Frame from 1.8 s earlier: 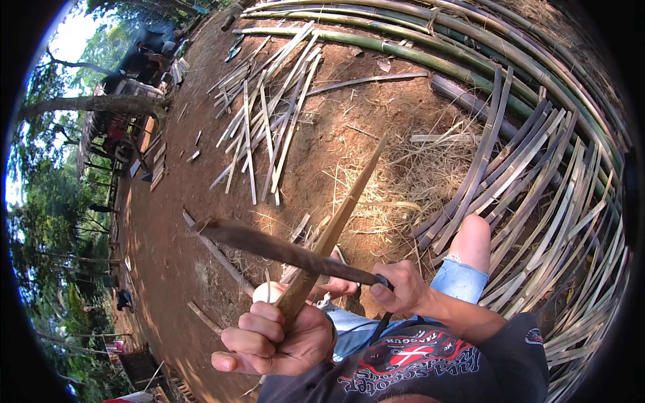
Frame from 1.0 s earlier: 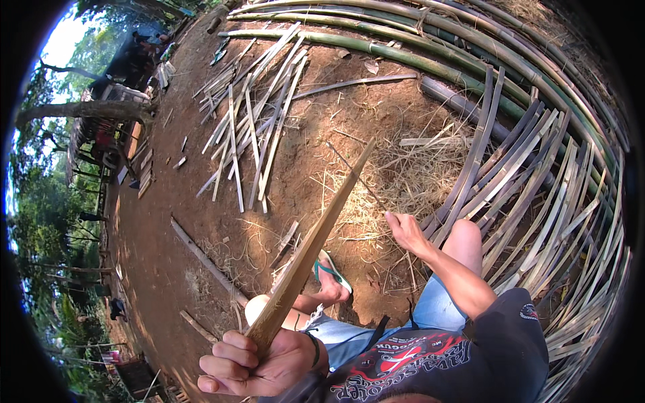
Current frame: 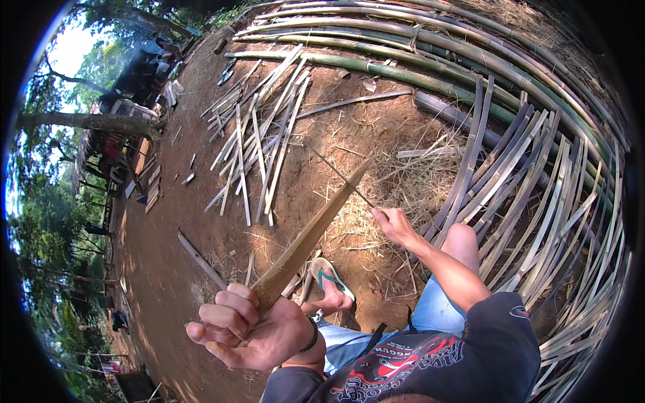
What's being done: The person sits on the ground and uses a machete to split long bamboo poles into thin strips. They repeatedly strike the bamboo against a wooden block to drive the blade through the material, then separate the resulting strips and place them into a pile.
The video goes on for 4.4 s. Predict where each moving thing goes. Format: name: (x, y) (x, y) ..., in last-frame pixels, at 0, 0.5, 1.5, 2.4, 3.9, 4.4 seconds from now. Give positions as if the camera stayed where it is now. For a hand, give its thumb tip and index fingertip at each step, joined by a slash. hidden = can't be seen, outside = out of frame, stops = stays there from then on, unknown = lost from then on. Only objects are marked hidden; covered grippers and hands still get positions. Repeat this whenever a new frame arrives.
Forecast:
machete with wooden handle: (351, 187) (383, 175) (375, 182) (379, 172) (393, 185) (273, 220)
flat bamboo strip with dark outer skin: (312, 234) (320, 210) (323, 216) (311, 215) (268, 205) (303, 234)
left hand: (208, 341)/(208, 326) (186, 335)/(191, 320) (182, 334)/(198, 311) (169, 334)/(196, 324) (188, 244)/(182, 236) (261, 275)/(236, 275)
right hand: (375, 209)/(386, 221) (395, 191)/(407, 203) (382, 199)/(391, 216) (387, 182)/(396, 196) (409, 207)/(408, 228) (371, 300)/(378, 309)

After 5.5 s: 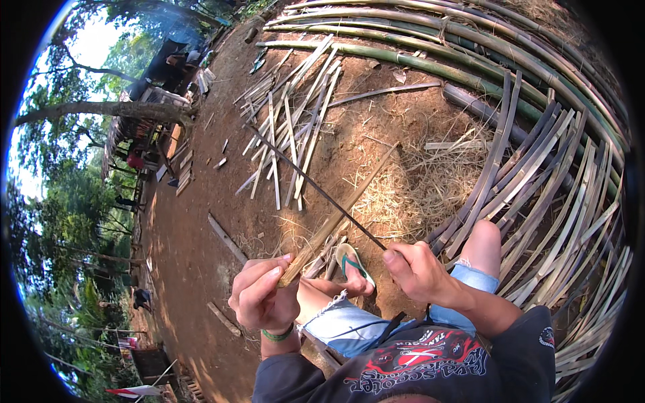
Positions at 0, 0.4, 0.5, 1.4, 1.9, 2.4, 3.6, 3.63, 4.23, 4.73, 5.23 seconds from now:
machete with wooden handle: (331, 199) (359, 197) (310, 236) (325, 236) (367, 190) (398, 122) (483, 2) outside (567, 51) (464, 190) (387, 190)
flat bamboo strip with dark outer skin: (333, 220) (336, 219) (328, 224) (319, 215) (308, 198) (299, 131) (442, 47) (452, 46) (397, 96) (266, 199) (227, 223)
left hand: (298, 266)/(274, 270) (287, 271)/(265, 270) (287, 273)/(263, 273) (256, 276)/(238, 272) (227, 254)/(216, 245) (227, 123)/(215, 108) (370, 164)/(387, 168) (368, 166)/(389, 169) (245, 179)/(254, 156) (150, 232)/(172, 219) (186, 235)/(215, 217)
right hand: (381, 264)/(390, 276) (390, 253)/(398, 263) (381, 279)/(391, 285) (382, 253)/(395, 258) (395, 209)/(405, 222) (392, 168)/(398, 168) (466, 20)/(452, 42) (487, 9)/(471, 36) (574, 38)/(559, 44) (466, 196)/(459, 213) (401, 227)/(399, 245)

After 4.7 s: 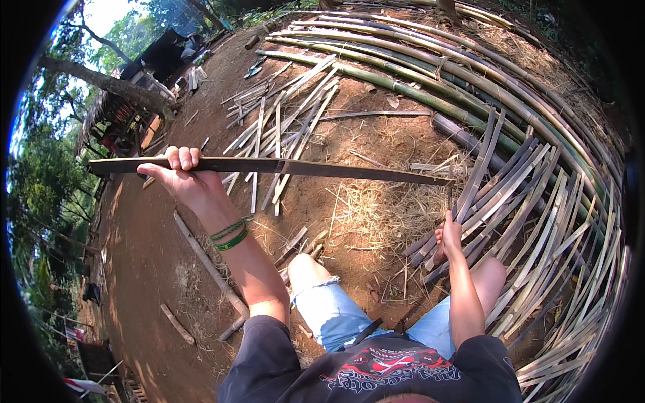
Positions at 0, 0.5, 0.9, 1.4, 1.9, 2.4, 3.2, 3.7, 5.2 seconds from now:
machete with wooden handle: (448, 204) (391, 184) (350, 194) (327, 200) (350, 202) (392, 221) (360, 218) (364, 227) (374, 220)
flat bamboo strip with dark outer skin: (282, 166) (251, 168) (293, 205) (295, 208) (300, 208) (316, 191) (310, 195) (301, 199) (306, 213)
left hand: (139, 174)/(171, 165) (201, 168)/(234, 163) (268, 218)/(286, 201) (263, 228)/(282, 208) (259, 237)/(277, 212) (253, 207)/(272, 193) (209, 206)/(250, 188) (201, 217)/(234, 195) (223, 238)/(268, 220)
right hand: (451, 208)/(443, 225) (403, 219)/(397, 238) (366, 233)/(365, 257) (352, 253)/(353, 272) (365, 248)/(366, 264) (393, 230)/(394, 250) (371, 242)/(375, 258) (374, 248)/(376, 262) (379, 243)/(380, 264)

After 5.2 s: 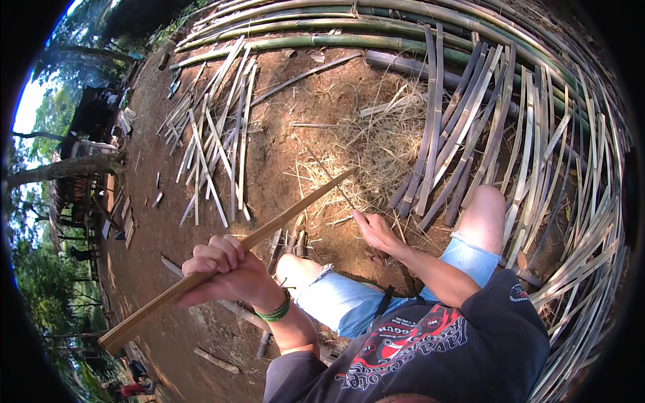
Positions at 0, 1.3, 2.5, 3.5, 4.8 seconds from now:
machete with wooden handle: (341, 191) (349, 187) (345, 193) (363, 188) (302, 127)
flat bamboo strip with dark outer skin: (250, 240) (254, 243) (268, 248) (259, 237) (186, 170)
left hand: (181, 309)/(213, 268) (185, 317)/(225, 281) (236, 297)/(251, 300) (184, 310)/(228, 287) (123, 201)/(170, 186)
right hand: (356, 214)/(368, 234) (365, 210)/(377, 231) (364, 225)/(372, 242) (371, 196)/(383, 217) (314, 192)/(316, 174)

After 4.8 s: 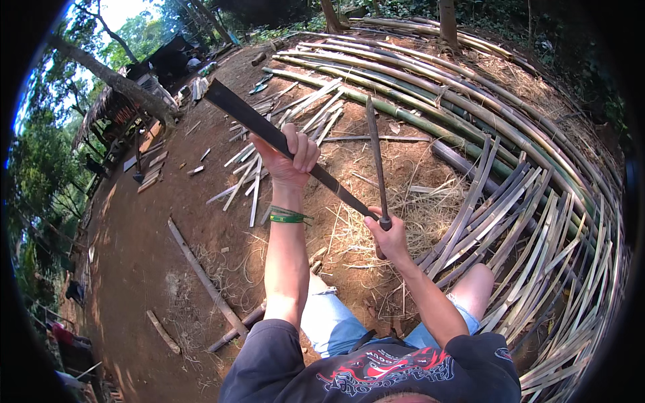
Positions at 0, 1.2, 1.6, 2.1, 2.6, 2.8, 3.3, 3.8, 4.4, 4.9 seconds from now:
machete with wooden handle: (379, 171) (472, 91) (383, 198) (415, 196) (468, 141) (421, 192) (413, 217) (448, 168) (424, 181) (377, 245)
flat bamboo strip with dark outer skin: (294, 152) (406, 102) (405, 161) (401, 180) (392, 227) (392, 211) (381, 206) (388, 224) (367, 218) (369, 213)
left hand: (245, 137)/(288, 152) (360, 198)/(355, 213) (360, 247)/(352, 254) (351, 295)/(343, 302) (341, 316)/(333, 320) (344, 309)/(335, 315) (341, 315)/(333, 324) (338, 322)/(331, 330) (340, 313)/(340, 332) (344, 305)/(337, 318)
right hand: (367, 220)/(370, 210) (469, 117)/(448, 136) (419, 219)/(439, 219) (445, 216)/(465, 217) (482, 169)/(494, 180) (451, 215)/(469, 216) (445, 232)/(461, 227) (469, 189)/(484, 198) (447, 210)/(459, 219) (407, 259)/(429, 251)

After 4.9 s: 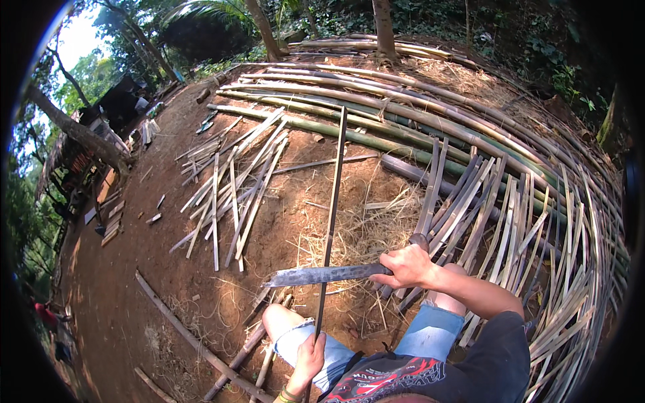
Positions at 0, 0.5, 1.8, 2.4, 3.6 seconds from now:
machete with wooden handle: (343, 273) (353, 237) (316, 283) (336, 253) (342, 234)
flat bamboo strip with dark outer skin: (329, 242) (329, 230) (315, 244) (335, 248) (337, 255)
left hand: (323, 334)/(320, 348) (320, 346)/(317, 352) (308, 317)/(311, 327) (317, 333)/(315, 344) (312, 324)/(331, 331)
right hand: (374, 280)/(395, 267) (389, 248)/(409, 239) (346, 289)/(364, 278) (370, 253)/(388, 245) (370, 249)/(390, 248)

